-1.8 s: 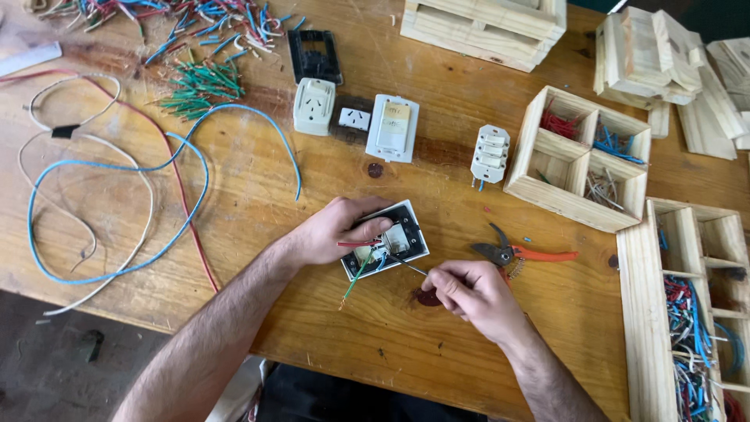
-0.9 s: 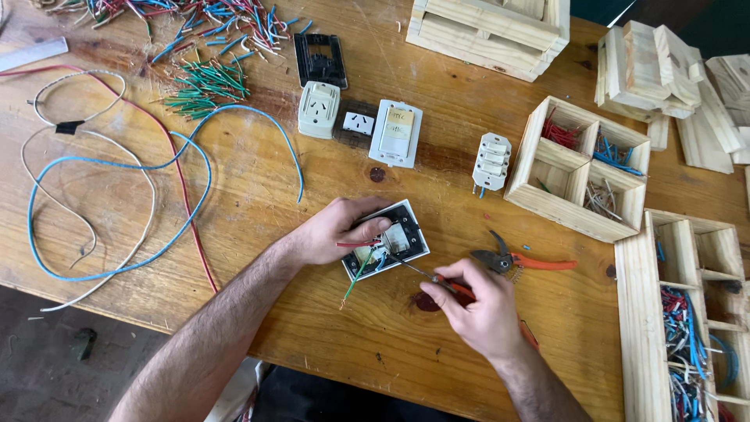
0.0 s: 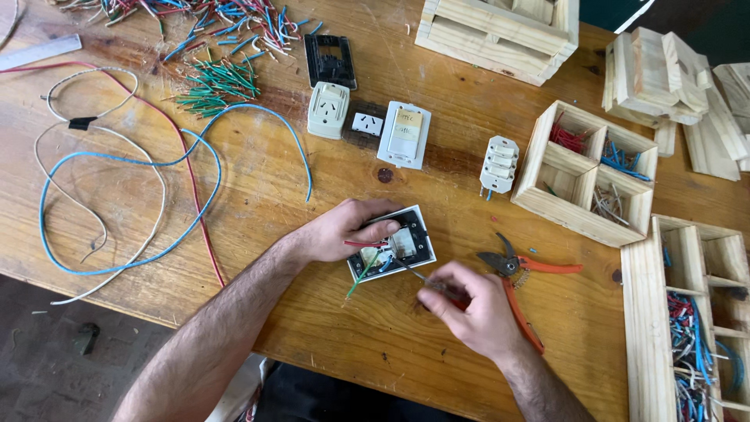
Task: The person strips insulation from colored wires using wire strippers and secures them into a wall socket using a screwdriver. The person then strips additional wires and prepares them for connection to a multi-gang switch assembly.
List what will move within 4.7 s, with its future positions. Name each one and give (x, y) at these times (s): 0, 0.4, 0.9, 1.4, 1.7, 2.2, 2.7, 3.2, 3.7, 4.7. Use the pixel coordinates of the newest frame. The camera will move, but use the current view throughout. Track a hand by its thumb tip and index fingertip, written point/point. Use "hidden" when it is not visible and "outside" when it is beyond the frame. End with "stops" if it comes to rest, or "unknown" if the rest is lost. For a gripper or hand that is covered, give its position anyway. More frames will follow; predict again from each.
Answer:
right hand: (419, 295)/(429, 292) (432, 282)/(433, 291) (432, 286)/(445, 275) (433, 296)/(437, 267) (429, 291)/(441, 275) (428, 293)/(441, 276) (429, 294)/(442, 285) (430, 284)/(418, 294) (427, 291)/(432, 278) (421, 297)/(433, 278)

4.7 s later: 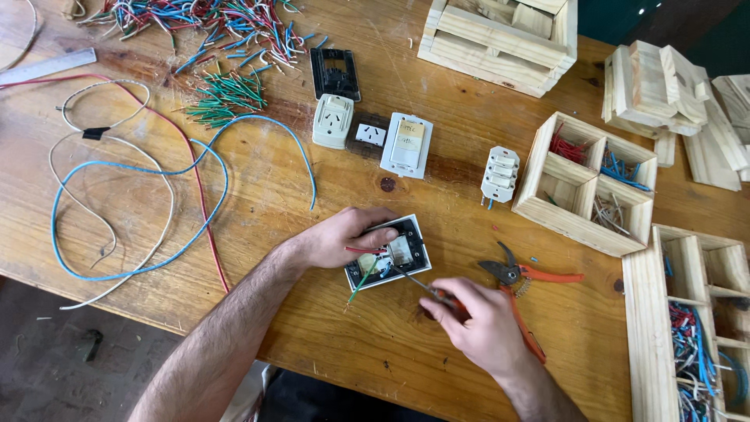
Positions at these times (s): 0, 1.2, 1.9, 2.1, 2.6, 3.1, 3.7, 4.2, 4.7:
black and white wall socket with wires: (388, 253) (386, 250) (387, 250) (388, 248) (415, 216) (461, 179) (458, 169) (466, 169) (465, 170)
orange-handled screwdriver: (431, 291) (436, 290) (433, 290) (431, 287) (553, 268) (595, 270) (621, 274) (617, 275) (606, 276)
left hand: (393, 234)/(404, 231) (391, 229)/(401, 230) (393, 229)/(405, 226) (393, 224)/(403, 224) (404, 184)/(414, 187) (444, 163)/(441, 152) (451, 153)/(437, 133) (448, 158)/(445, 128) (439, 174)/(436, 133)
right hand: (421, 306)/(434, 287) (427, 296)/(439, 281) (428, 297)/(439, 280) (434, 282)/(430, 293) (522, 261)/(514, 263) (506, 253)/(511, 244) (516, 253)/(518, 249) stops

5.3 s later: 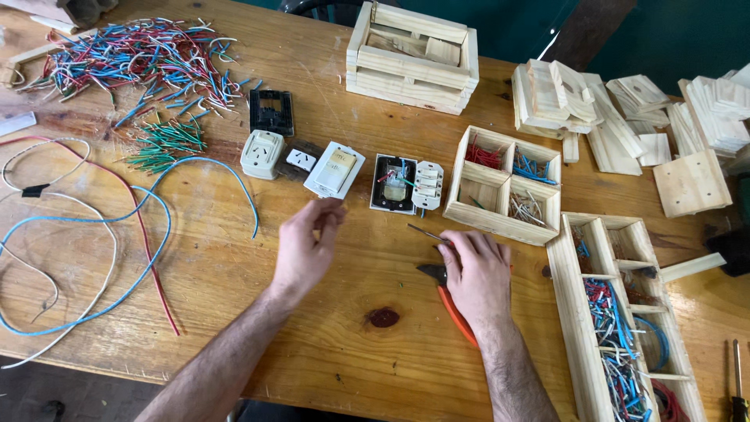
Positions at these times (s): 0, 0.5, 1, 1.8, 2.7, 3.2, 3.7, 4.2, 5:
white multi-gang switch assembly: (335, 171) (336, 172) (321, 174) (400, 262) (396, 276) (387, 273) (381, 281) stops
left hand: (332, 220)/(341, 205) (334, 195)/(333, 180) (290, 190)/(290, 186) (380, 300)/(386, 243) (381, 302)/(394, 242) (378, 304)/(389, 241) (376, 310)/(383, 253) (376, 310)/(383, 253) (348, 297)/(341, 240)
right hand: (441, 246)/(441, 236) (442, 250)/(442, 236) (422, 258)/(420, 248) (398, 300)/(428, 232) (387, 307)/(407, 243) (387, 306)/(404, 239) (389, 311)/(392, 254) (390, 311)/(391, 255) (384, 307)/(391, 255)

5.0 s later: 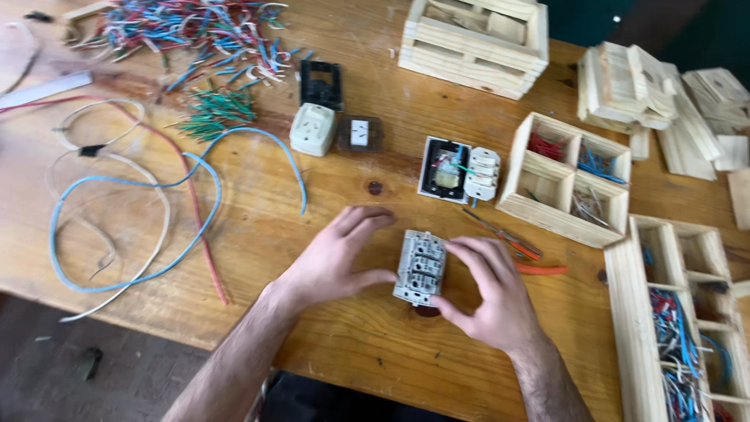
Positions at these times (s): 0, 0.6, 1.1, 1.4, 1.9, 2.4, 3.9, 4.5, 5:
white multi-gang switch assembly: (421, 268) (428, 251) stops
long white wire with black tape: (105, 192) (105, 192) (108, 193) (144, 213) (166, 220) (165, 212) (81, 168) stops
left hand: (397, 283)/(393, 223) (132, 307)/(126, 279) (150, 308)/(167, 269) (231, 296)/(245, 252) (294, 275)/(311, 253) (285, 290)/(290, 284) (215, 73)/(220, 63) (253, 67)/(260, 60) (254, 72)/(256, 67)
right hand: (432, 297)/(445, 244) (414, 300)/(416, 299) (421, 306)/(424, 301) (363, 344)/(357, 332) (293, 332)/(300, 312) (315, 308)/(307, 302) (304, 99)/(305, 97) (281, 51)/(280, 53) (280, 44)/(274, 39)

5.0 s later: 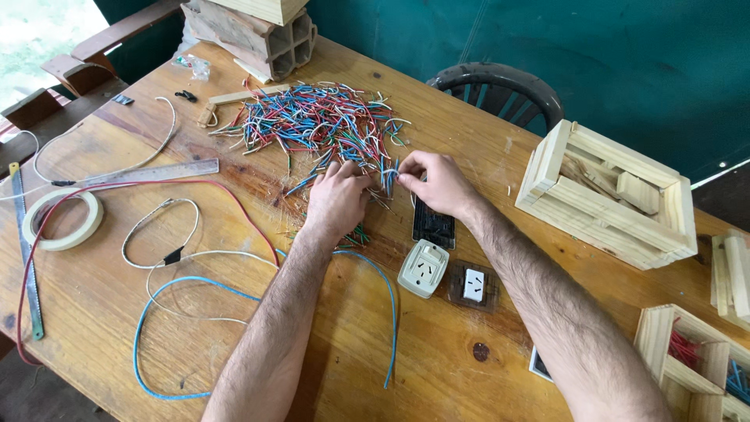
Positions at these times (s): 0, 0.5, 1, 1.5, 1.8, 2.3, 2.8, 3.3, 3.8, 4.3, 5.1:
short white wire piece: (395, 173) (394, 164) (403, 164) (417, 166) (427, 239) outside outside outside outside outside outside
short white wire piece: hidden hidden (381, 191) (390, 160) (426, 231) (398, 393) (370, 403) stops
short U-shaped white wire piece: hidden hidden hidden (380, 170) (416, 245) (398, 408) (372, 419) stops
left hand: (367, 196)/(369, 190) (373, 202)/(374, 195) (378, 191)/(373, 186) (382, 172)/(383, 166) (407, 244)/(413, 223) (389, 398)/(388, 366) outside outside outside outside outside
right hand: (402, 179)/(397, 171) (396, 172)/(395, 165) (399, 172)/(403, 150) (416, 169)/(410, 150) (427, 251)/(432, 221) outside outside outside outside outside outside

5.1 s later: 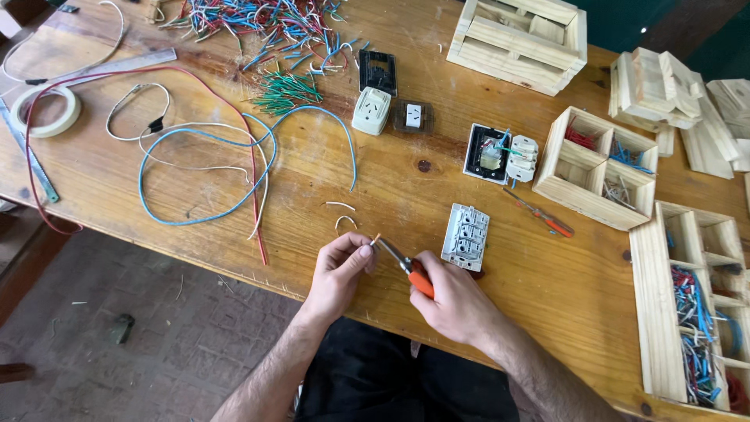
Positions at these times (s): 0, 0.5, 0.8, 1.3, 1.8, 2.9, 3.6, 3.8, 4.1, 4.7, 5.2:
left hand: (369, 247)/(374, 250) (371, 249)/(375, 254) (372, 248)/(377, 253) (371, 247)/(375, 251) (372, 247)/(375, 253) (361, 240)/(358, 233) (370, 245)/(367, 239) (385, 250)/(377, 247) stops
right hand: (412, 287)/(412, 275) (410, 288)/(412, 282) (408, 285)/(410, 278) (412, 284)/(407, 278) (417, 286)/(423, 281) (425, 296)/(424, 294) (424, 292)/(429, 291) (423, 294)/(429, 292) (424, 295)/(426, 287) (422, 298)/(424, 289) (424, 290)/(430, 287)

